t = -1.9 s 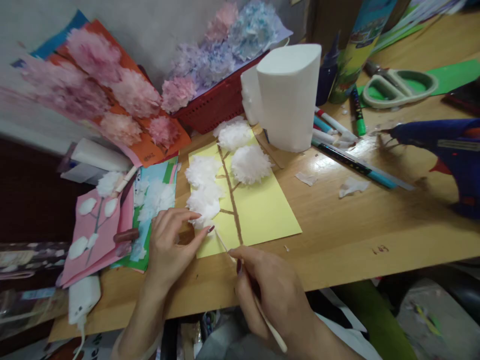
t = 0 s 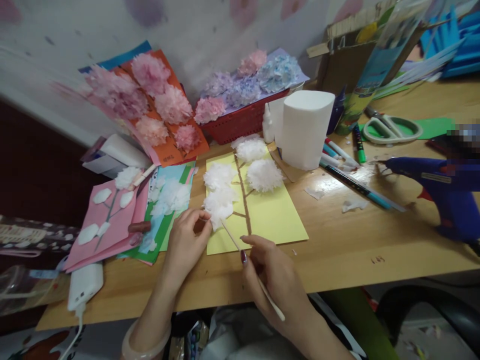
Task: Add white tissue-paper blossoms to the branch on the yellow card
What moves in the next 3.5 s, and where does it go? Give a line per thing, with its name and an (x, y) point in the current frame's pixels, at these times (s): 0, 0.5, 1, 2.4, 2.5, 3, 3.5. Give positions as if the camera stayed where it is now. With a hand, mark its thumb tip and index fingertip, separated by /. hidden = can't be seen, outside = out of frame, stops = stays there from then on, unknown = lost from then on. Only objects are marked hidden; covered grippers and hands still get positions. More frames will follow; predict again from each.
wooden stick: (252, 270) (242, 261) (233, 256) (233, 258) (241, 257) (284, 246) (292, 263)
yellow card with branch and blossoms: (251, 203) (251, 203) (251, 203) (251, 203) (244, 197) (238, 208) (239, 210)
left hand: (205, 221)/(209, 222) (207, 224)/(210, 224) (209, 240)/(215, 233) (208, 244)/(216, 232) (208, 244)/(216, 232) (203, 253)/(213, 242) (202, 256)/(216, 241)
right hand: (248, 258)/(240, 242) (239, 250)/(231, 236) (230, 244)/(226, 248) (230, 251)/(221, 248) (236, 244)/(236, 236) (272, 232)/(275, 227) (283, 248)/(279, 250)

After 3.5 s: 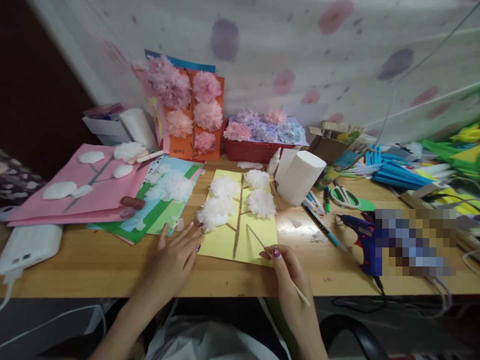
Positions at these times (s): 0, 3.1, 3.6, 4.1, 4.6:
wooden stick: (277, 265) hidden hidden (280, 249) (274, 249)

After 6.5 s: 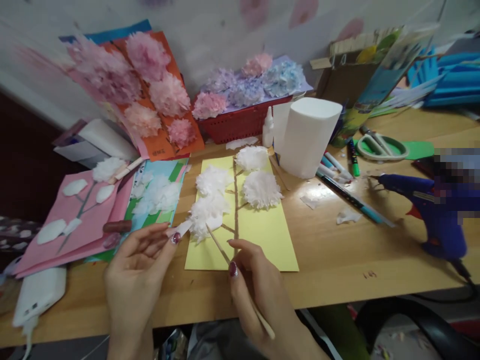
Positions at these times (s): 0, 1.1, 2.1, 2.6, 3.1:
wooden stick: (240, 282) (219, 285) (230, 282) (206, 248) (200, 289)
small white tissue piece: (181, 229) (198, 222) (203, 226) hidden hidden
left hand: (173, 234)/(163, 227) (199, 225)/(186, 214) (199, 226)/(189, 214) (204, 270)/(207, 256) (205, 266)/(211, 258)
right hand: (235, 271)/(228, 246) (223, 282)/(208, 259) (230, 273)/(216, 244) (205, 287)/(188, 261) (196, 281)/(184, 271)

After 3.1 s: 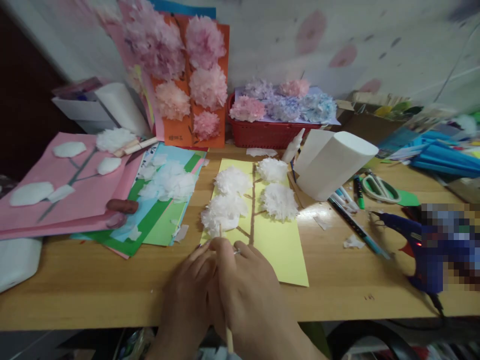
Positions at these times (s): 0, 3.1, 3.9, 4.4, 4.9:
wooden stick: (226, 290) (227, 290) (188, 294) (207, 202) (202, 209)
blue hot glue gun: (419, 243) (428, 241) outside (280, 236) (261, 221)
left hand: (216, 266)/(223, 258) (241, 274)/(221, 236) (212, 254)/(204, 234) (223, 214)/(215, 206) (217, 213)/(214, 217)
right hand: (220, 280)/(208, 268) (418, 243)/(404, 239) outside (265, 247)/(269, 259) (244, 228)/(261, 244)

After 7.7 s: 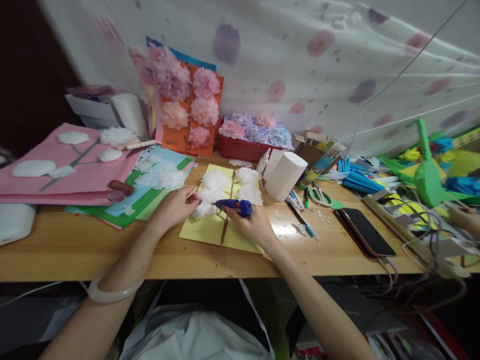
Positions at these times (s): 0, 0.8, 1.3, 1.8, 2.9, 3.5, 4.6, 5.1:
wooden stick: (189, 196) (190, 197) (190, 197) (189, 197) (189, 196) (189, 199) hidden (180, 234)
blue hot glue gun: (238, 207) (235, 207) (236, 210) (237, 211) (236, 206) (237, 211) (275, 230) (343, 237)
left hand: (197, 202)/(198, 204) (196, 203)/(197, 204) (196, 203)/(197, 204) (195, 202)/(198, 204) (195, 202)/(194, 204) (195, 202)/(195, 205) (190, 187)/(191, 199) (197, 192)/(192, 196)
right hand: (223, 208)/(226, 218) (221, 205)/(239, 223) (222, 208)/(239, 225) (223, 211)/(241, 228) (221, 206)/(232, 223) (222, 209)/(236, 227) (262, 225)/(263, 243) (331, 225)/(331, 239)

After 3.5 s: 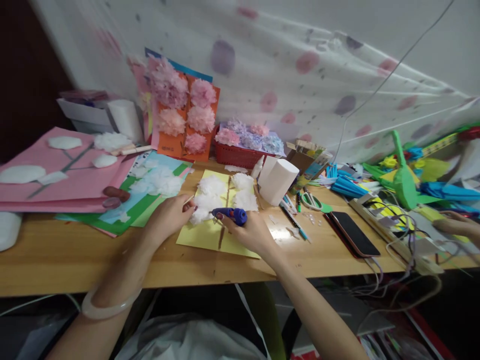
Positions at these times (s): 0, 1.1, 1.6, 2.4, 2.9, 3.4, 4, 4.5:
wooden stick: (186, 204) hidden (181, 238) (281, 236) (283, 242) (282, 241) (282, 246) (259, 232)
blue hot glue gun: (233, 215) (271, 233) (332, 238) (334, 231) stops
small white tissue piece: hidden hidden hidden hidden hidden hidden (199, 204) (212, 212)
left hand: (192, 207)/(192, 210) (187, 192)/(188, 203) (196, 197)/(191, 201) (203, 177)/(204, 184) (152, 161)/(150, 156) unknown
right hand: (219, 213)/(233, 230) (259, 227)/(259, 245) (322, 226)/(322, 240) (299, 235)/(278, 238) (283, 226)/(269, 231) (283, 225)/(269, 231) (276, 223)/(259, 226) (255, 211)/(235, 225)

